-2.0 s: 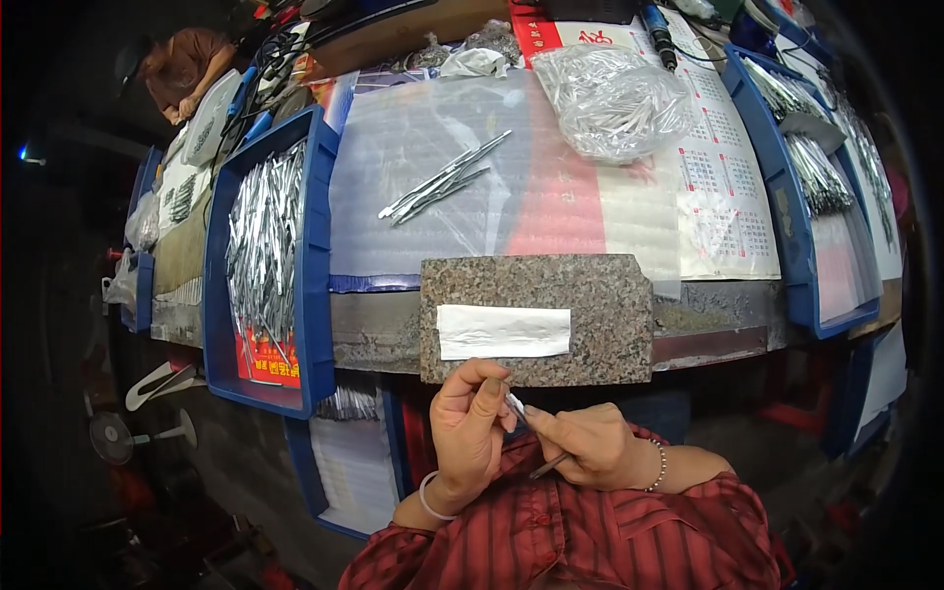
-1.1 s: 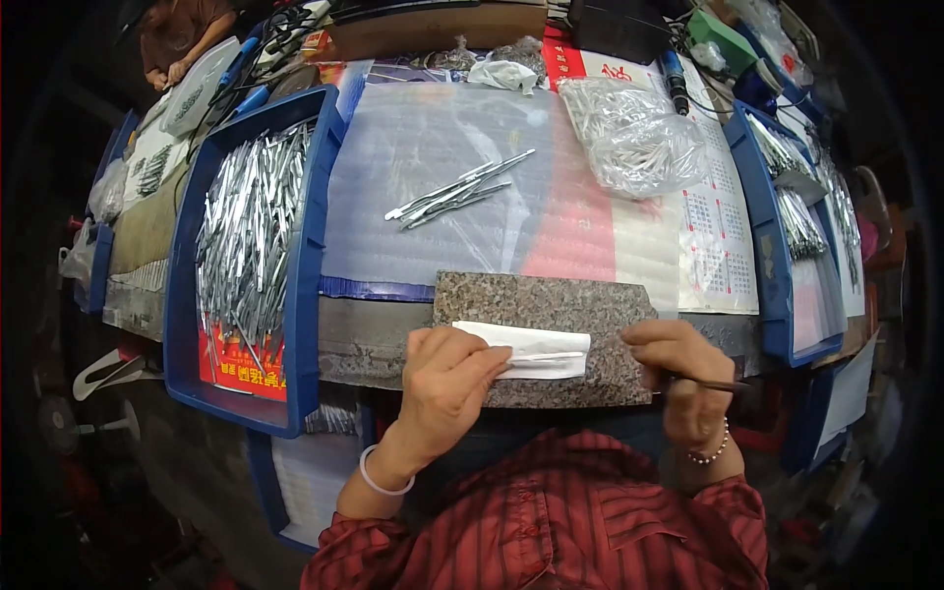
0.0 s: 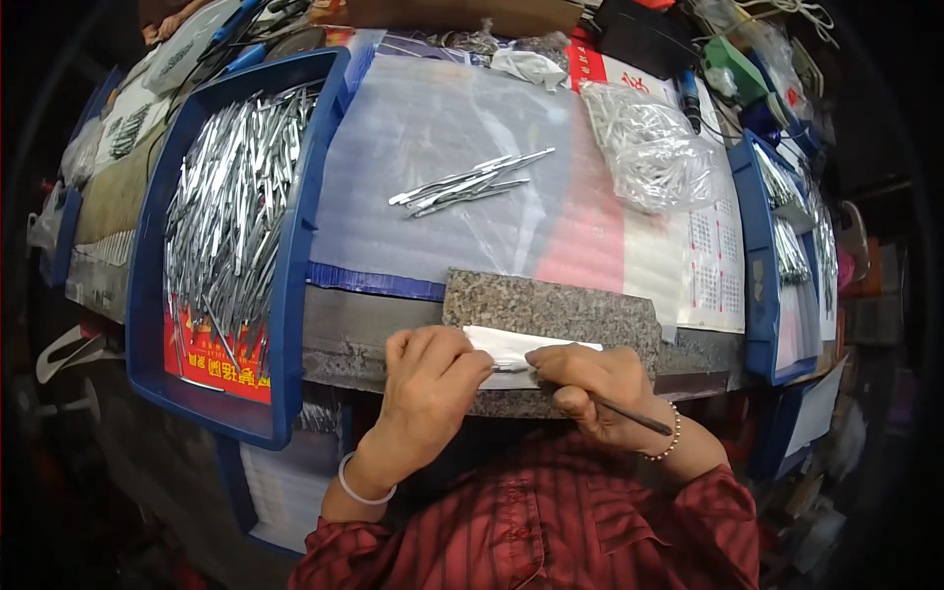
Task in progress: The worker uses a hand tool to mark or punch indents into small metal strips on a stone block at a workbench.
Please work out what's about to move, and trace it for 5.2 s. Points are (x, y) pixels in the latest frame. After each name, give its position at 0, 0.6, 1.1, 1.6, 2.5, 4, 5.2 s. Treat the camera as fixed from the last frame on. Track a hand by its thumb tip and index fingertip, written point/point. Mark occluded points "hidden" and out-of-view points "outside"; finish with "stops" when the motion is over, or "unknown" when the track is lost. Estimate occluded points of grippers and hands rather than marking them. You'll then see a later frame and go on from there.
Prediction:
dark metal hand tool: (608, 406) (547, 425) (625, 399) (635, 410) (626, 401) (600, 513) (646, 152)
thin silver metal strip: (510, 369) (489, 375) (511, 374) (554, 442) (509, 458) (319, 435) hidden
left hand: (482, 377)/(490, 366) (473, 382)/(482, 370) (465, 379)/(468, 373) (491, 452)/(494, 450) (476, 473)/(483, 465) (342, 442)/(340, 433) (495, 391)/(483, 379)
right hand: (537, 402)/(547, 377) (486, 408)/(510, 387) (584, 386)/(587, 375) (589, 439)/(577, 425) (583, 424)/(563, 412) (566, 563)/(541, 557) (659, 180)/(655, 175)

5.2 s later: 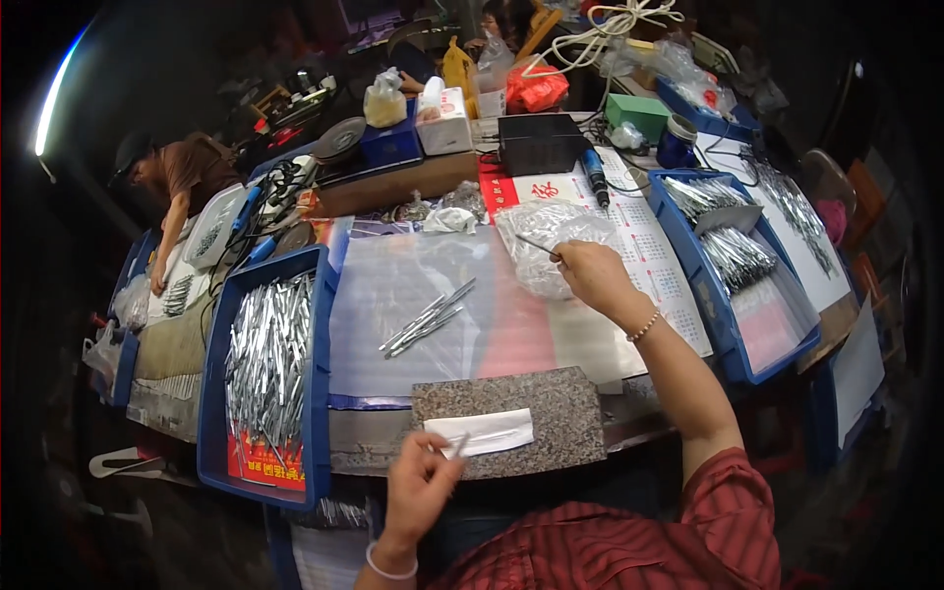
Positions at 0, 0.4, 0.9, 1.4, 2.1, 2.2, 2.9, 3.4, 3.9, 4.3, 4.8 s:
dark metal hand tool: (546, 249) (536, 247) (583, 325) (535, 440) (563, 464) (568, 473) (538, 523) (546, 545) (600, 428) (550, 454) (522, 449)
thin silver metal strip: (457, 448) (456, 503) (473, 502) (493, 491) (469, 486) (473, 491) (477, 492) (488, 497) (491, 436) (490, 441) (474, 442)
small clear plastic sleeve: hidden hidden (539, 347) (517, 464) (501, 479) (499, 476) (477, 489) (488, 497) hidden hidden hidden
left hand: (457, 457)/(447, 449) (464, 523)/(467, 493) (488, 505)/(494, 497) (506, 475)/(508, 473) (467, 470)/(476, 467) (451, 472)/(476, 465) (445, 473)/(485, 466) (467, 489)/(478, 483) (468, 455)/(466, 444) stops
right hand: (563, 266)/(561, 263) (550, 260)/(553, 256) (549, 356)/(539, 343) (521, 486)/(502, 457) (522, 495)/(514, 482) (525, 494)/(514, 477) (515, 510)/(489, 489) (524, 510)/(503, 497) (544, 434)/(538, 419) (510, 457)/(515, 444) (484, 454)/(485, 441)

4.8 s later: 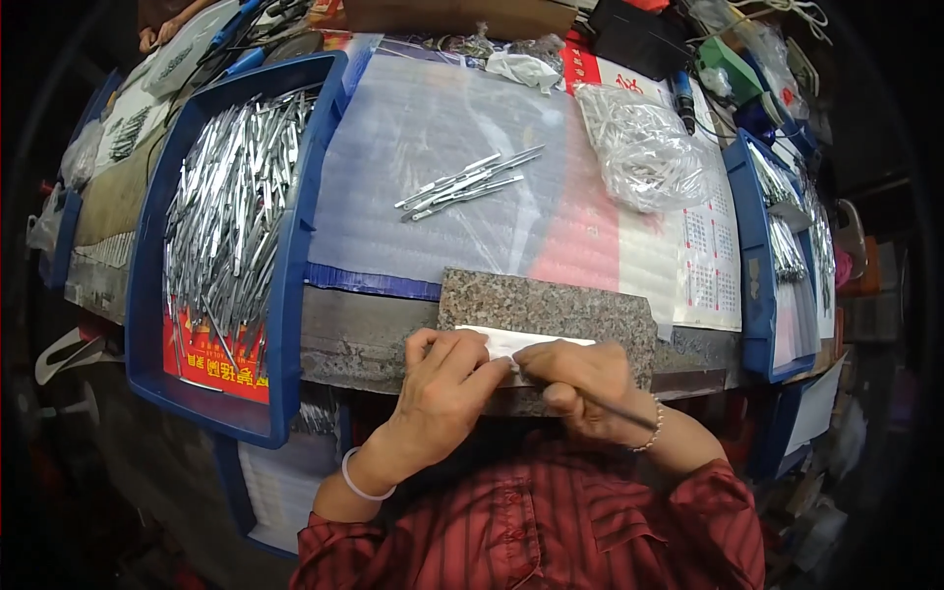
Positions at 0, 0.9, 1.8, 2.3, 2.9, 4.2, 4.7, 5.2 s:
dark metal hand tool: (599, 401) (587, 387) (632, 391) (525, 439) (611, 449) (667, 408) (564, 491) (484, 514)
thin silver metal strip: (513, 366) (486, 370) (510, 435) (453, 461) (441, 469) (529, 377) (358, 443) hidden
left hand: (492, 382)/(504, 367) (460, 375)/(461, 368) (462, 448)/(462, 443) (425, 467)/(427, 461) (399, 485)/(402, 475) (489, 386)/(494, 376) (332, 470)/(330, 468) (323, 440)/(319, 434)
right hand: (545, 396)/(549, 378) (513, 390)/(514, 361) (569, 427)/(561, 410) (492, 462)/(483, 452) (561, 454)/(544, 454) (653, 407)/(596, 370) (541, 505)/(526, 507) (474, 535)/(461, 525)

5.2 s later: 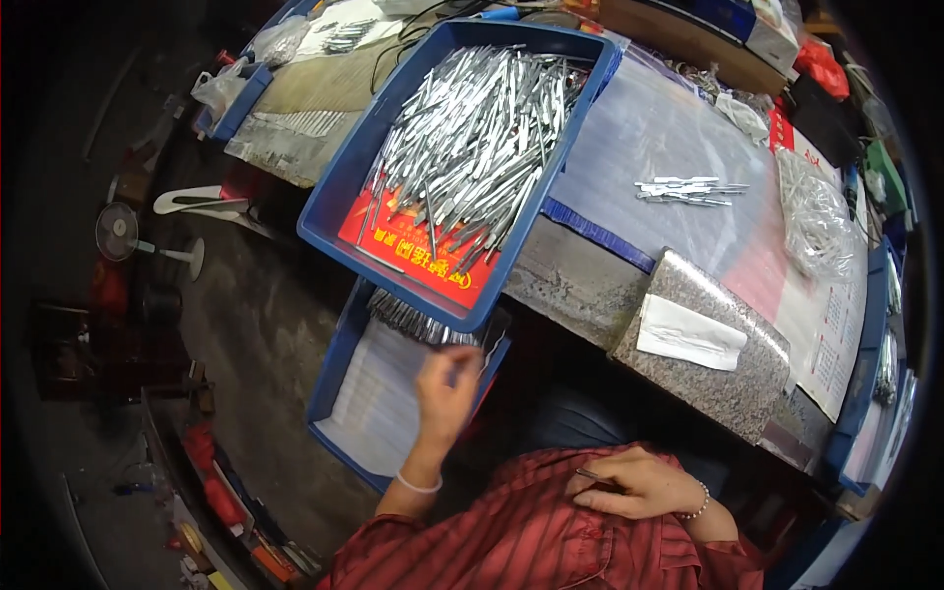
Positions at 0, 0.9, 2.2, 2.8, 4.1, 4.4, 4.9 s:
dark metal hand tool: (602, 479) (755, 475) (795, 424) (827, 223) (781, 421) (768, 437) (786, 423)
thin silver metal strip: hidden hidden (767, 416) (693, 447) (708, 446) (711, 453) (705, 440)
small clear plastic sleeve: hidden hidden hidden hidden (714, 414) (716, 416) (738, 433)
left hand: (473, 359)/(472, 352) (690, 202)/(687, 193) (769, 411)/(779, 402) (686, 427)/(700, 420) (709, 426)/(722, 411) (705, 417)/(715, 402) (703, 427)/(713, 414)
right hand: (582, 496)/(573, 483) (728, 497)/(712, 492) (762, 440)/(765, 430) (829, 258)/(827, 251) (730, 439)/(734, 431) stops

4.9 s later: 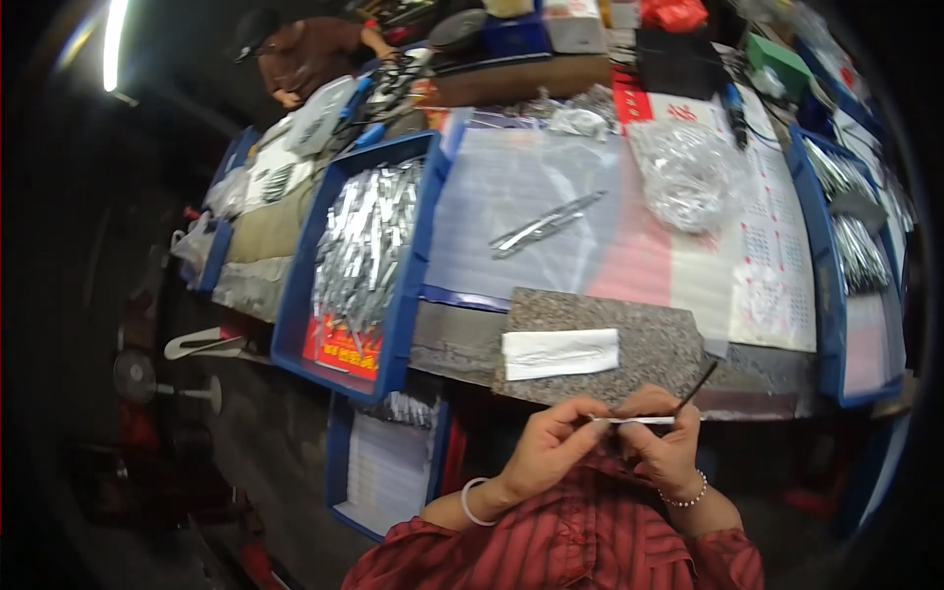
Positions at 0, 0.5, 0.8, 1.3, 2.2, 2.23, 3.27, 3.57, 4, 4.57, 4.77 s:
dark metal hand tool: (690, 392) (741, 387) (643, 459) (618, 476) (610, 497) (607, 500) (614, 392) (660, 396) (658, 384) (611, 377) (574, 411)
thin silver metal strip: (605, 437) (603, 448) (590, 444) (587, 440) (593, 446) (594, 448) (567, 369) (575, 367) (585, 367) (555, 368) (540, 372)
small clear plastic sleeve: (637, 420) (694, 396) (610, 433) (584, 430) hidden hidden hidden hidden hidden hidden hidden
left hand: (595, 426)/(607, 411) (583, 420)/(598, 405) (564, 410)/(587, 397) (567, 415)/(588, 403) (581, 449)/(588, 437) (581, 450)/(588, 437) (544, 378)/(545, 365) (547, 379)/(550, 363) (556, 376)/(559, 361) (536, 377)/(533, 359) (531, 378)/(531, 363)
right hand: (617, 431)/(617, 417) (674, 401)/(661, 384) (607, 459)/(621, 425) (599, 459)/(594, 433) (615, 470)/(605, 455) (618, 467)/(606, 454) (589, 384)/(583, 353) (598, 368)/(607, 357) (625, 372)/(623, 358) (565, 372)/(576, 359) (535, 399)/(542, 379)

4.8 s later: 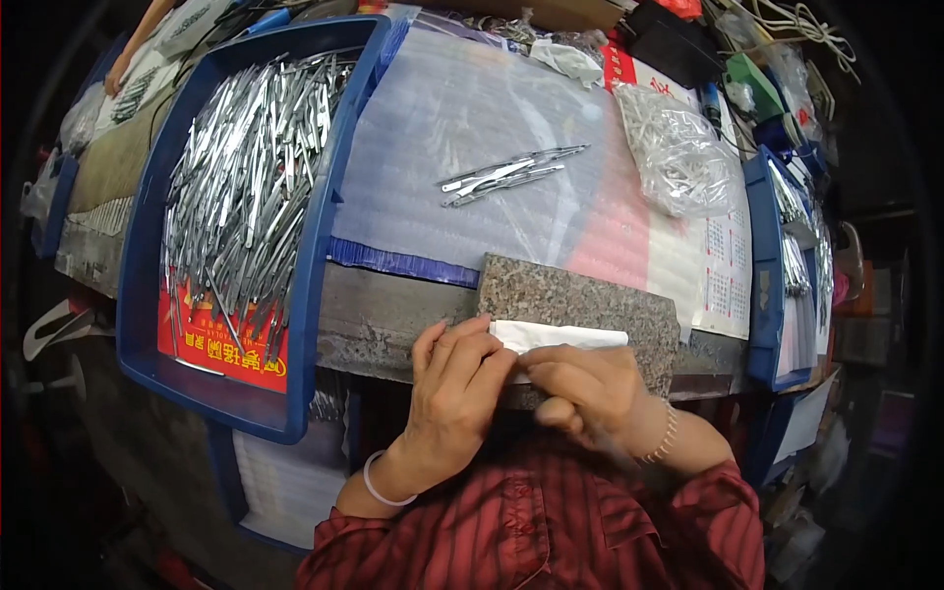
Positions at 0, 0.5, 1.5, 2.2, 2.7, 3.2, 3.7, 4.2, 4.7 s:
dark metal hand tool: (590, 423) (591, 402) (617, 368) (654, 401) (650, 408) (623, 378) (653, 396) (629, 445) (597, 463)
thin silver metal strip: (519, 369) (513, 363) (519, 383) (280, 417) hidden hidden hidden hidden hidden
folded white paper pad: (556, 339) (551, 330) (555, 344) (570, 351) (574, 349) (561, 341) (554, 345) stops
left hand: (502, 374)/(510, 358) (493, 369)/(502, 352) (454, 400)/(450, 402) (275, 436)/(272, 436) (255, 402)/(246, 399) (516, 406)/(526, 368) (499, 402)/(503, 363) (474, 156)/(472, 136) unknown
right hand: (531, 410)/(539, 384) (524, 391)/(534, 368) (622, 387)/(617, 360) (627, 400)/(620, 391) (627, 406)/(623, 393) (614, 388)/(618, 367) (643, 398)/(644, 382) (622, 454)/(618, 437) (605, 474)/(600, 456)

